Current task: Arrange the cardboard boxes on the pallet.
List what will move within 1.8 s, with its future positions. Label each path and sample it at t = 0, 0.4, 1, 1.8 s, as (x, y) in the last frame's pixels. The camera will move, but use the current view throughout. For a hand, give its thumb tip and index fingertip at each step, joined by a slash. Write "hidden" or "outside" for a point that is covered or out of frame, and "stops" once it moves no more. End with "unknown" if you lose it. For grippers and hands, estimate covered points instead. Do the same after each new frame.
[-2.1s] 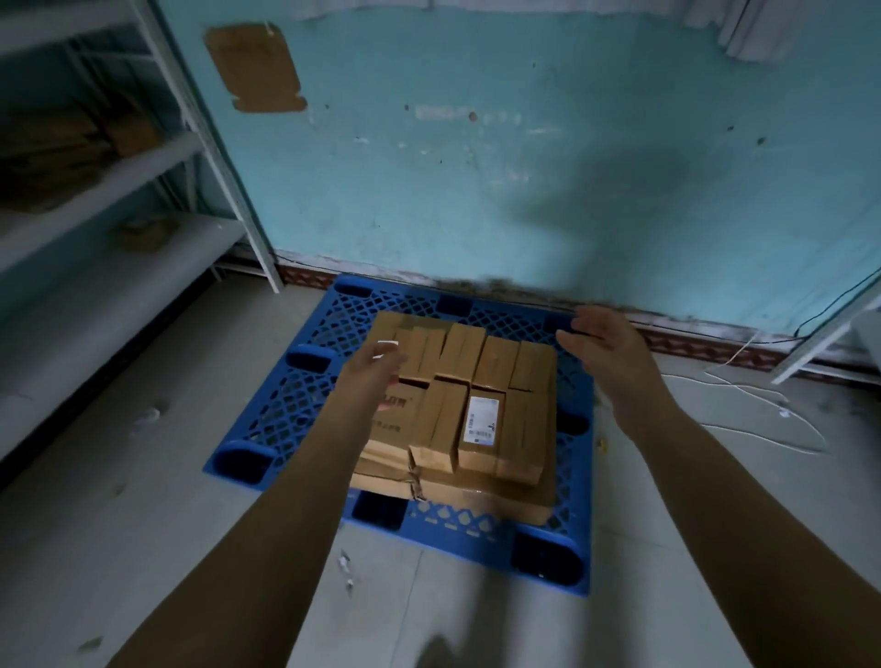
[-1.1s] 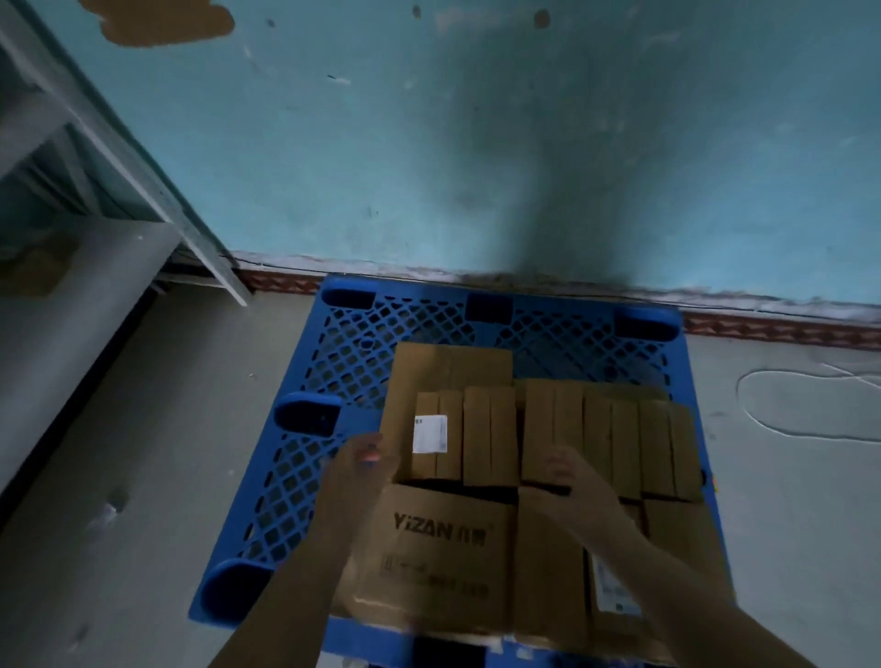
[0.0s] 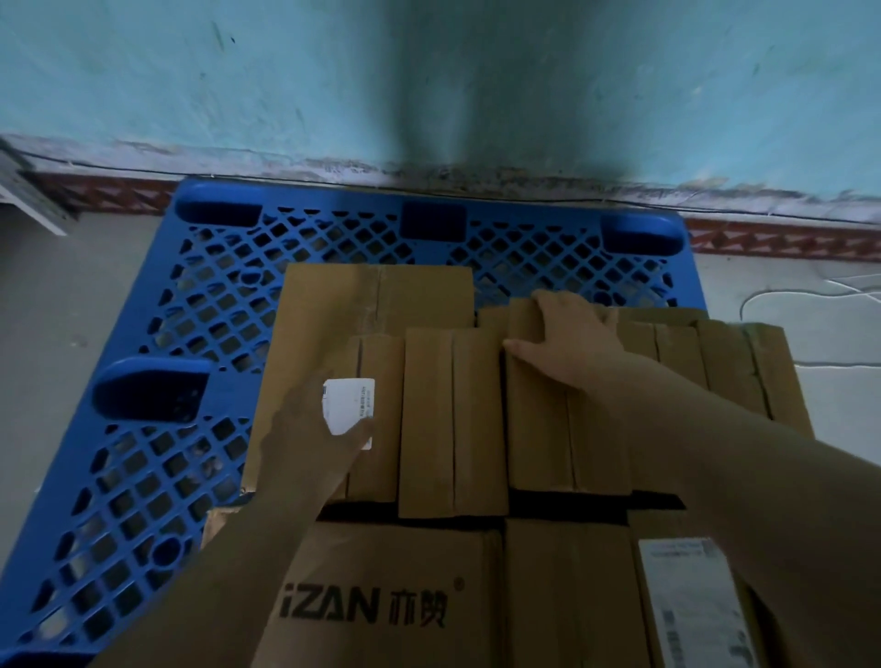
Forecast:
left hand: (370, 415)/(326, 366) (542, 457)/(506, 388) outside/(784, 553) (759, 571)/(720, 496)
right hand: (504, 332)/(535, 283) (596, 328)/(616, 298) (697, 352)/(723, 310) (806, 620)/(853, 558)

